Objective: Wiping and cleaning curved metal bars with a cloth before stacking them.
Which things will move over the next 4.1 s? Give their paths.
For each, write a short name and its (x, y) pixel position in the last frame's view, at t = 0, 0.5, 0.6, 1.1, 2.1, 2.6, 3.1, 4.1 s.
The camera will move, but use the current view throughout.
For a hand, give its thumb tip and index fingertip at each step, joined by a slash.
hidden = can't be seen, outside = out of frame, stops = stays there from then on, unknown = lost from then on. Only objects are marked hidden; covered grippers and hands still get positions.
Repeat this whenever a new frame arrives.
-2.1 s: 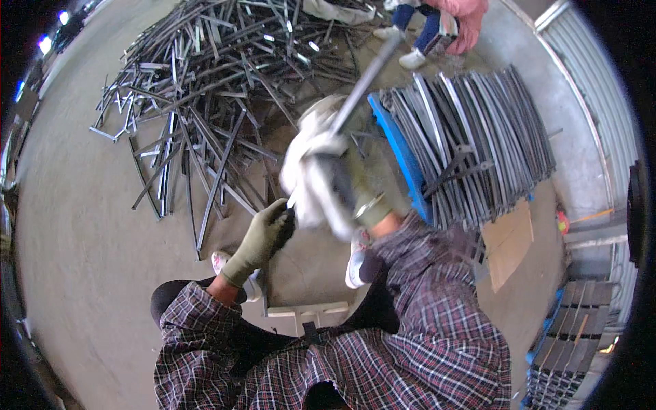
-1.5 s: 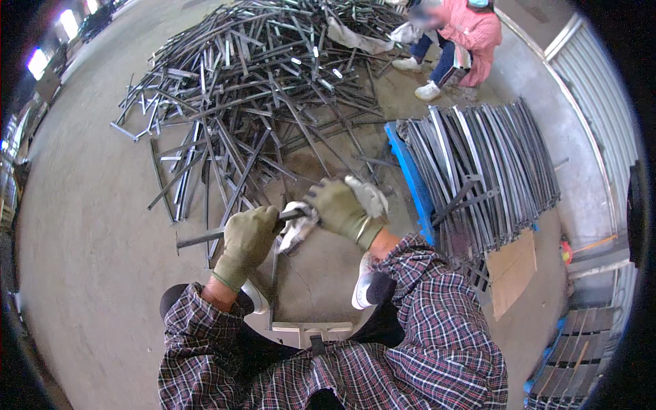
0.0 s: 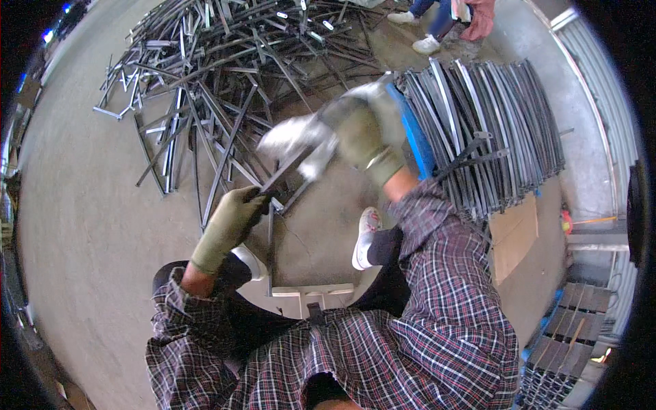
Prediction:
white cleaning cloth: (308, 135) (369, 79) (411, 73) (385, 104) (318, 140) (289, 140) (265, 160) (262, 186)
curved metal bar: (299, 159) (277, 123) (274, 111) (332, 176) (318, 155) (290, 152) (227, 145) (216, 147)
left hand: (262, 198)/(265, 206) (247, 181)/(250, 183) (251, 172)/(256, 175) (296, 218)/(295, 217) (295, 193)/(299, 191) (285, 186)/(281, 178) (195, 145)/(212, 137) (220, 139)/(217, 121)
right hand: (326, 133)/(317, 120) (407, 81)/(411, 70) (409, 84)/(412, 70) (416, 77)/(405, 68) (336, 127)/(327, 121) (306, 128)/(309, 130) (282, 161)/(276, 149) (264, 183)/(264, 164)

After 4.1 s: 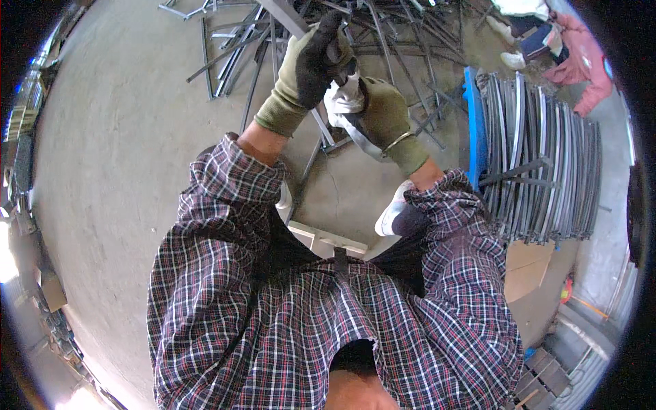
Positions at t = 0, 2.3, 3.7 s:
white cleaning cloth: (346, 108) (505, 91) (459, 73)
curved metal bar: (323, 51) (389, 75) (414, 98)
left hand: (338, 43)/(342, 27) (265, 73)/(274, 75) (349, 118)/(352, 111)
right hand: (350, 106)/(356, 89) (542, 104)/(525, 79) (491, 80)/(485, 66)

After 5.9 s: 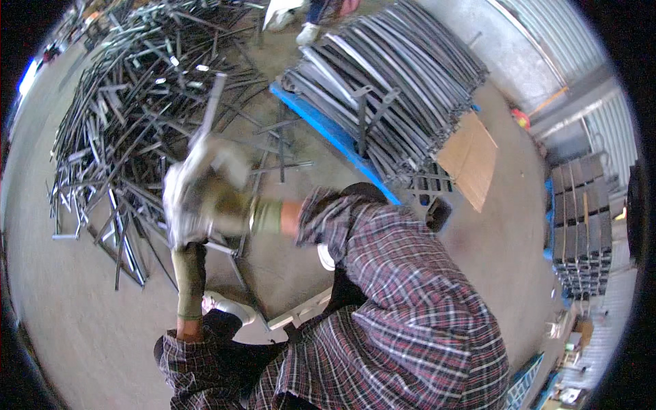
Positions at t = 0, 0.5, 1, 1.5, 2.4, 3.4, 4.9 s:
white cleaning cloth: (195, 190) (201, 235) (428, 124) (423, 162) (437, 198) (412, 284) (300, 241)
curved metal bar: (200, 149) (118, 207) (471, 68) (386, 104) hidden hidden hidden
curved metal bar: (180, 194) (180, 194) (180, 194) (180, 194) (180, 194) (180, 194) (201, 188)
left hand: (196, 238)/(200, 237) (147, 209)/(155, 198) (203, 201)/(217, 184) (217, 222)/(225, 213) (224, 235)/(232, 226) (223, 241)/(230, 229) (220, 227)/(209, 230)
right hand: (209, 154)/(203, 164) (217, 215)/(211, 198) (429, 123)/(435, 116) (425, 149)/(429, 147) (435, 185)/(431, 184) (408, 269)/(410, 268) (325, 258)/(317, 245)

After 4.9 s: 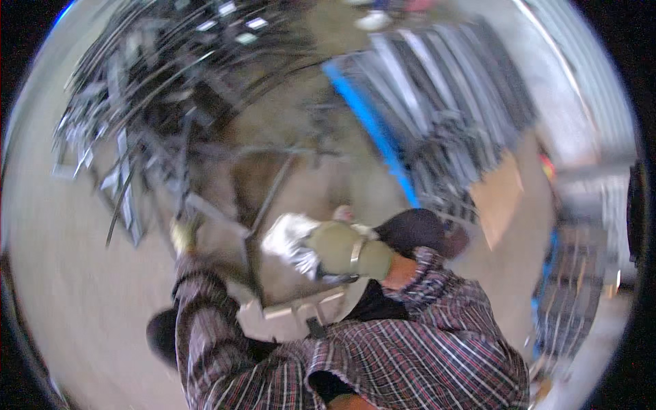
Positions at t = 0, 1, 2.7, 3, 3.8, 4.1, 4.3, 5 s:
white cleaning cloth: (292, 241) (244, 169) (301, 140) (257, 169) (248, 163) (272, 124) (256, 154) (302, 156)
curved metal bar: (184, 169) (226, 169) (263, 179) (241, 187) (272, 174) (257, 193) (283, 165) (221, 220)
left hand: (197, 213)/(184, 215) (152, 230)/(146, 214) (198, 242)/(196, 244) (189, 245)/(185, 243) (211, 232)/(208, 234) (202, 240)/(204, 243) (213, 232)/(215, 232) (182, 246)/(165, 246)
right hand: (317, 261)/(308, 247) (288, 108)/(281, 108) (345, 101)/(345, 108) (297, 113)/(286, 105) (274, 122)/(276, 118) (323, 94)/(312, 90) (268, 134)/(259, 128) (245, 177)/(237, 169)

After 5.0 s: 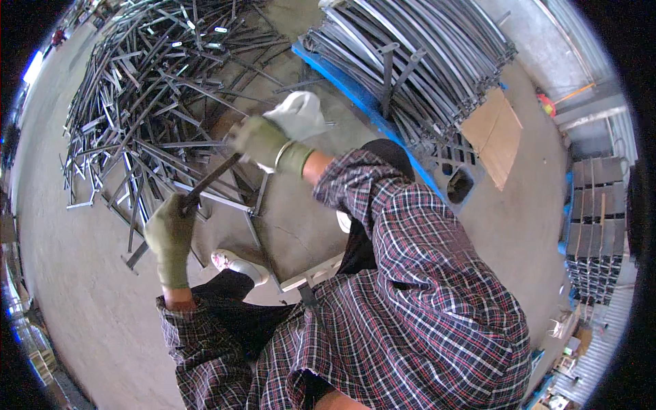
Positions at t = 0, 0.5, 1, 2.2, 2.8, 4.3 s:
white cleaning cloth: (294, 118) (272, 134) (274, 131) (217, 97) (170, 177) (189, 193)
curved metal bar: (213, 176) (212, 178) (207, 171) (202, 136) (152, 133) (167, 146)
left hand: (192, 203)/(180, 206) (185, 217)/(177, 224) (177, 216)/(169, 219) (179, 184)/(194, 176) (208, 198)/(179, 170) (203, 221)/(180, 197)
right hand: (245, 144)/(239, 139) (237, 140)/(236, 137) (258, 118)/(253, 112) (220, 134)/(206, 139) (303, 43)/(302, 36) (357, 14)/(359, 12)

